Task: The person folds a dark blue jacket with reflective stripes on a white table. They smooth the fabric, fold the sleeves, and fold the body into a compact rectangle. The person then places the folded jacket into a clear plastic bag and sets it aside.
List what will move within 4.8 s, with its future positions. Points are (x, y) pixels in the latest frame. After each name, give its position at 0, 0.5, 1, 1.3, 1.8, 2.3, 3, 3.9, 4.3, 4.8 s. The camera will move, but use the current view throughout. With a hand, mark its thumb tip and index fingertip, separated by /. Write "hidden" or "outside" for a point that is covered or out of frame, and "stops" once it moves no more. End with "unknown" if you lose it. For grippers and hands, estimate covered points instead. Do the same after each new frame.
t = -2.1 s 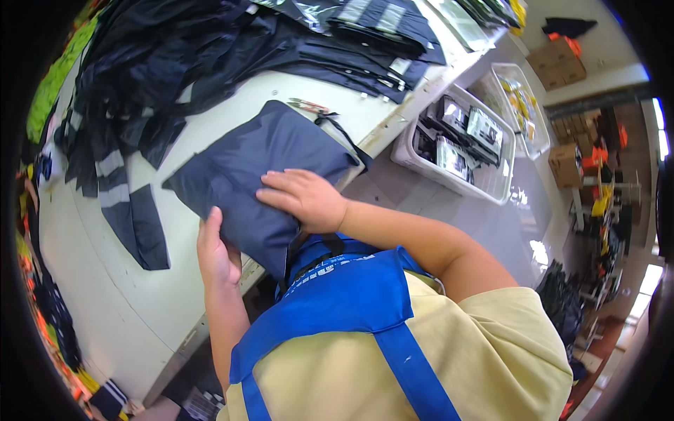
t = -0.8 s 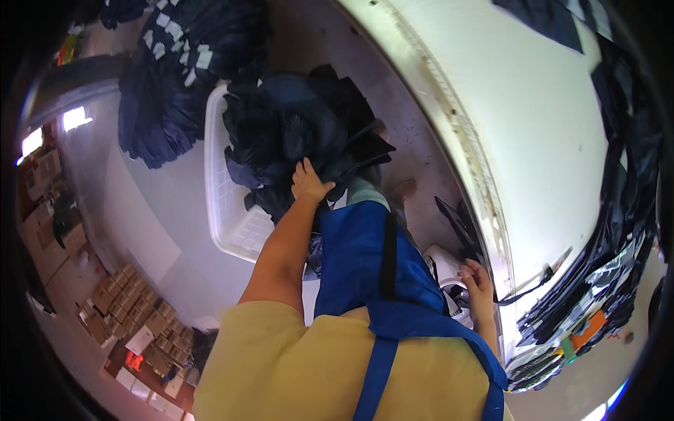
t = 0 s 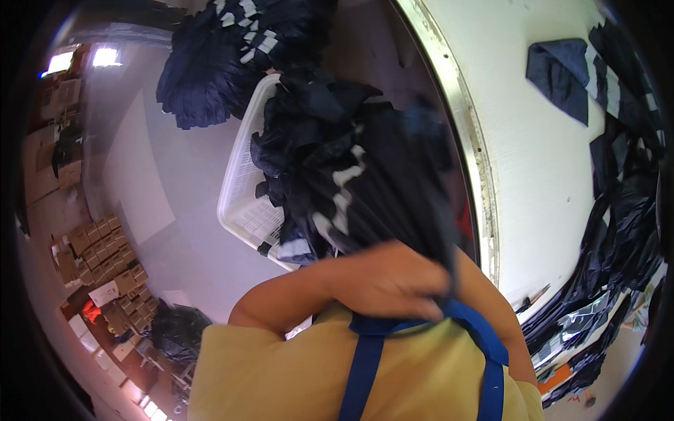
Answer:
dark blue jacket with reflective stripes: (379, 189) (590, 181) (622, 328) hidden (551, 133) (618, 220) (577, 206) (633, 256) (613, 232) (576, 203)
left hand: (435, 321)/(420, 295) (429, 246)/(413, 184) unknown

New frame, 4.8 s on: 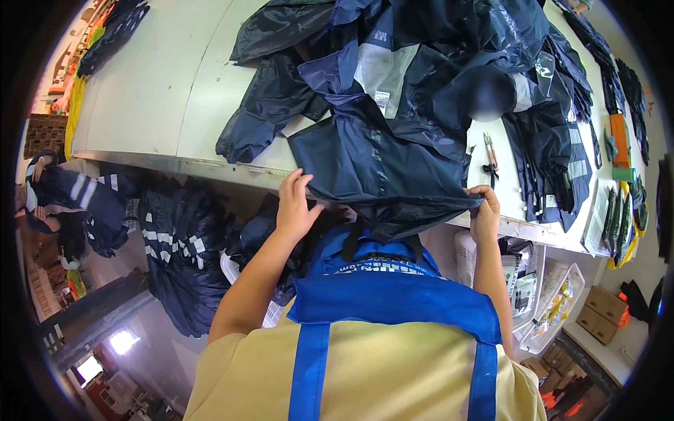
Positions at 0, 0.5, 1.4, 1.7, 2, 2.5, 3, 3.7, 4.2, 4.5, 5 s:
dark blue jacket with reflective stripes: (384, 89) (392, 87) (390, 82) (391, 85) (389, 83) (389, 76) (387, 81) (387, 80) (386, 71) (385, 70) (389, 66)
left hand: (319, 201)/(311, 181) (301, 173)/(302, 171) (325, 179)/(329, 149) (358, 199)/(371, 174) (371, 184)/(388, 158) (382, 191)/(390, 160) (354, 176)/(368, 155) (361, 198)/(365, 182) (363, 166)/(359, 161) (368, 170)/(365, 162) (374, 171)/(379, 155)
right hand: (474, 201)/(472, 191) (408, 223)/(408, 198) (373, 206)/(373, 173) (419, 133)/(419, 125) (435, 138)/(453, 115) (385, 194)/(383, 165) (395, 212)/(385, 178) (390, 173)/(409, 161) (378, 186)/(375, 165) (381, 167)/(383, 157) (388, 157)/(400, 134)

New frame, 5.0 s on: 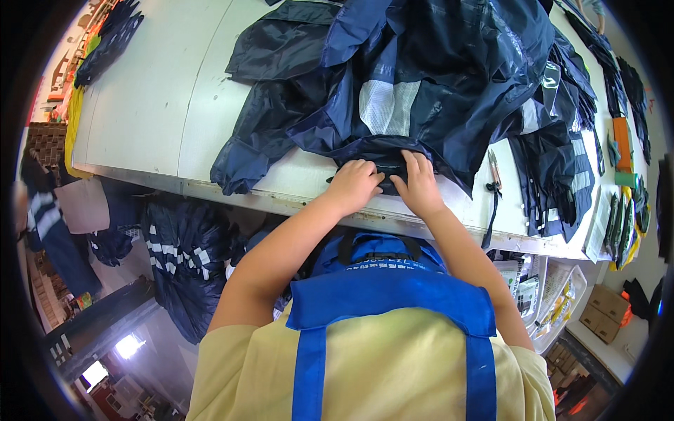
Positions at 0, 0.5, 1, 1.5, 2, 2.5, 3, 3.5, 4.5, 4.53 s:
dark blue jacket with reflective stripes: (392, 84) (395, 79) (390, 82) (391, 87) (392, 97) (390, 98) (394, 96) (397, 96) (417, 105) (423, 107)
thread snips with black strap: (494, 166) (494, 166) (494, 166) (494, 166) (494, 166) (494, 166) (494, 166) (494, 166) (513, 187) (515, 192)
left hand: (377, 194)/(382, 177) (370, 171)/(369, 159) (362, 167)/(365, 150) (409, 173)/(409, 167) (424, 186)/(423, 178) (431, 191)/(422, 181) (427, 187)/(421, 186) (416, 176)/(414, 174) (461, 207)/(464, 201) (458, 206)/(461, 200)
right hand: (391, 180)/(403, 157) (404, 166)/(411, 162) (410, 174)/(413, 159) (416, 163)/(411, 153) (441, 188)/(440, 178) (437, 191)/(435, 184) (433, 190)/(435, 187) (434, 189)/(437, 187) (505, 199)/(504, 197) (506, 204)/(505, 200)

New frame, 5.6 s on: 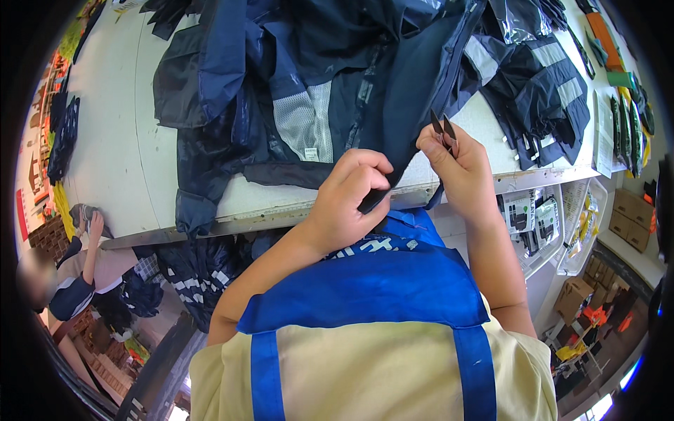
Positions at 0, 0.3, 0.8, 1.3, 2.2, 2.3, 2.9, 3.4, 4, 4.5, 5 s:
dark blue jacket with reflective stripes: (316, 89) (318, 93) (318, 103) (308, 106) (263, 119) (258, 126) (253, 131) (253, 125) (260, 128) (259, 127) (251, 124)
thread snips with black strap: (445, 133) (462, 128) (442, 191) (440, 161) (283, 172) (273, 166) (272, 158) (271, 150) (279, 158) (268, 162) (268, 151)
left hand: (384, 192)/(385, 187) (388, 198)/(416, 185) (398, 209)/(424, 197) (408, 225)/(429, 209) (246, 184)/(235, 190) (254, 194)/(244, 203) (270, 208)/(259, 211) (269, 206)/(261, 210) (267, 201)/(255, 213) (245, 196)/(236, 195) (253, 197)/(246, 184)
right hand: (421, 144)/(421, 149) (460, 136)/(447, 132) (440, 202)/(449, 181) (437, 181)/(444, 164) (295, 179)/(294, 160) (284, 176)/(285, 156) (280, 164)/(285, 147) (282, 154)/(285, 142) (288, 165)/(291, 152) (276, 175)/(275, 154) (269, 177)/(274, 155)

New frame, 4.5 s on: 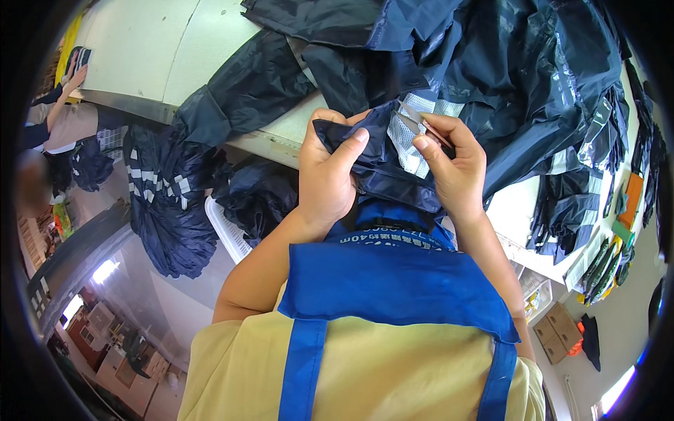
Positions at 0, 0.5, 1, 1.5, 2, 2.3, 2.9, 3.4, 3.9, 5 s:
dark blue jacket with reflective stripes: (442, 89) (439, 80) (418, 70) (414, 92) (439, 92) (449, 92) (450, 97) (452, 102) (455, 90) (468, 77)
thread snips with black strap: (421, 125) (432, 116) (496, 126) (414, 149) (397, 211) (413, 191) (407, 191) (412, 194) (433, 188) hidden
left hand: (362, 135)/(347, 126) (375, 145)/(368, 124) (196, 126)/(194, 116) (269, 230)/(284, 180) (347, 165)/(341, 151) (358, 171)/(355, 161) (357, 179)/(354, 168) (360, 185)/(357, 174) (347, 217)/(369, 192) (302, 183)/(261, 138)
right hand: (412, 141)/(419, 119) (405, 137)/(414, 118) (469, 129)/(445, 114) (376, 169)/(370, 157) (393, 197)/(380, 174) (384, 205)/(392, 177) (402, 215)/(412, 179) (414, 211)/(425, 179) (407, 209)/(410, 179) (351, 177)/(371, 170)

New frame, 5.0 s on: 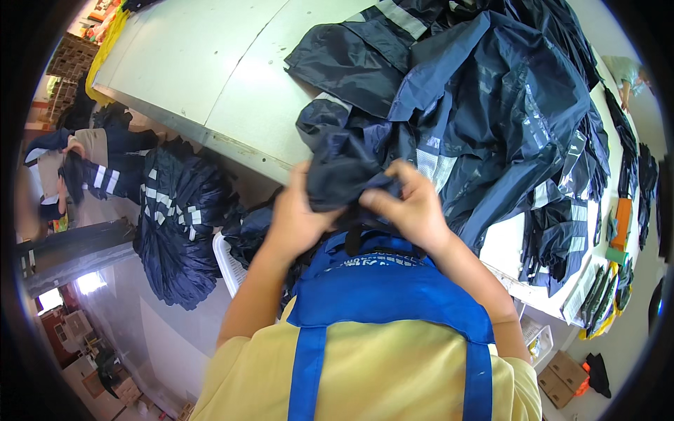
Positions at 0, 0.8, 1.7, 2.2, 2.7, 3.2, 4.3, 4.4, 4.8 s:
dark blue jacket with reflective stripes: (453, 121) (450, 126) (461, 133) (462, 139) (460, 141) (457, 135) (444, 131) (451, 130) (473, 146)
thread snips with black strap: hidden (474, 107) (471, 154) (469, 158) (462, 159) (481, 167) (546, 138) (549, 141) (358, 236)
left hand: (333, 199)/(307, 160) (418, 116)/(421, 111) (447, 130)/(454, 130) (449, 137)/(455, 138) (453, 144)/(458, 145) (450, 160)/(460, 147) (339, 141)/(355, 135) (333, 157)/(351, 148) (468, 138)/(474, 75)
right hand: (374, 191)/(388, 187) (462, 122)/(455, 118) (469, 165)/(483, 147) (474, 171)/(483, 156) (468, 174)/(475, 157) (469, 175)/(489, 129) (537, 139)/(538, 141) (536, 145)/(538, 143) (373, 244)/(361, 230)

